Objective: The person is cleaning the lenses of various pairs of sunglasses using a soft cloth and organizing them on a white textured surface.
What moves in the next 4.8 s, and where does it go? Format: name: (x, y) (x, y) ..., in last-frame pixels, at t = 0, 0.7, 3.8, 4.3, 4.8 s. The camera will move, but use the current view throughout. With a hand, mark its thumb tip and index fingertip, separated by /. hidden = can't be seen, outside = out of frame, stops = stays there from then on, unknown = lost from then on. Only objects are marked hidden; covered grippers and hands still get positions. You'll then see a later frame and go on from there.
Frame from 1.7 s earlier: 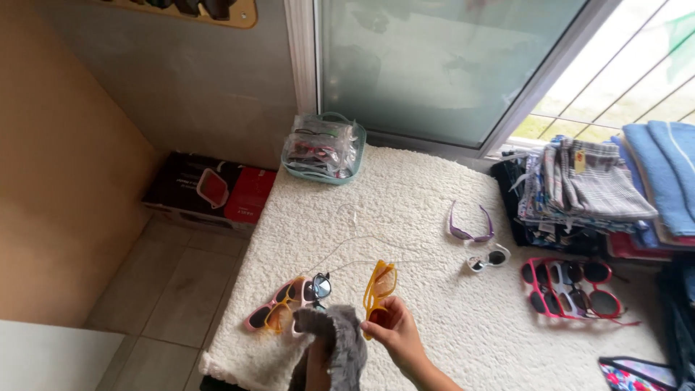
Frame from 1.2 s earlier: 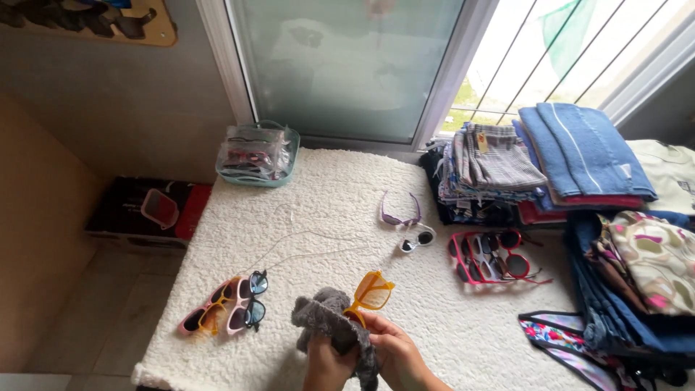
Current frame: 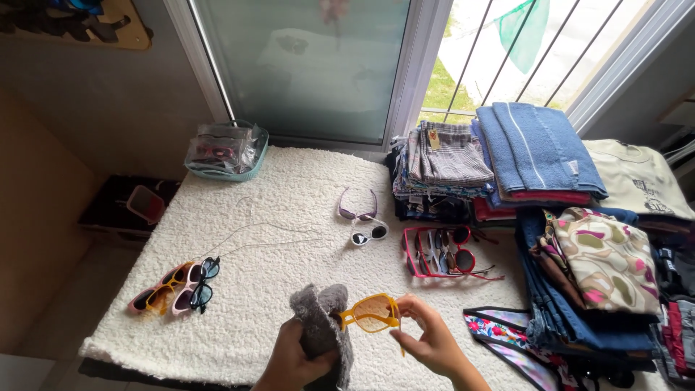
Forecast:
yellow sunglasses: (356, 316) (387, 307) (359, 307) (362, 308) (368, 279)
grey fluffy cloth: (324, 325) (353, 312) hidden hidden (364, 314)
left hand: (338, 354)/(330, 334) (367, 341)/(361, 301) unknown
right hand: (391, 333)/(388, 309) (405, 321)/(400, 291) (352, 346)/(366, 306) (356, 346)/(371, 309) (381, 319)/(389, 305)

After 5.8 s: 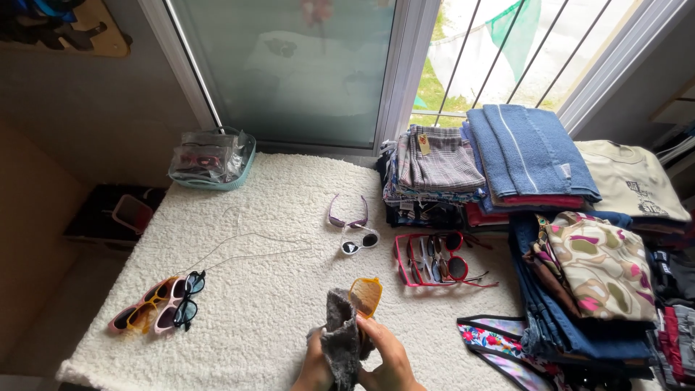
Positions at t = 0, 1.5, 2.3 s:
yellow sunglasses: (365, 308) (377, 307) (387, 316)
right hand: (350, 357)/(360, 322) (359, 352)/(375, 303) (410, 340)/(392, 311)

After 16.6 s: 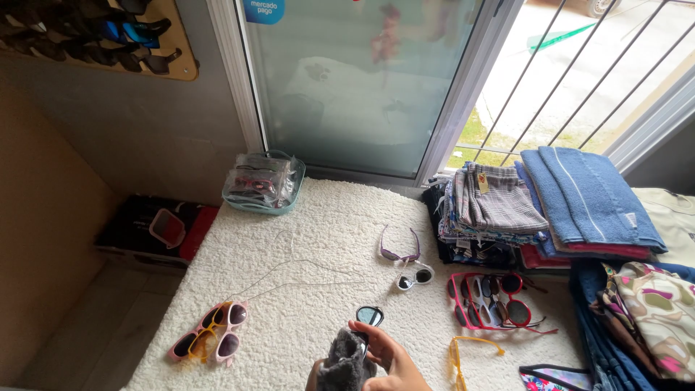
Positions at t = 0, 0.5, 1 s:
black sunglasses with blue lenses: (366, 327) (374, 328) (387, 334)
right hand: (367, 387)/(355, 325) (405, 337)/(371, 321) (403, 348)/(387, 330)

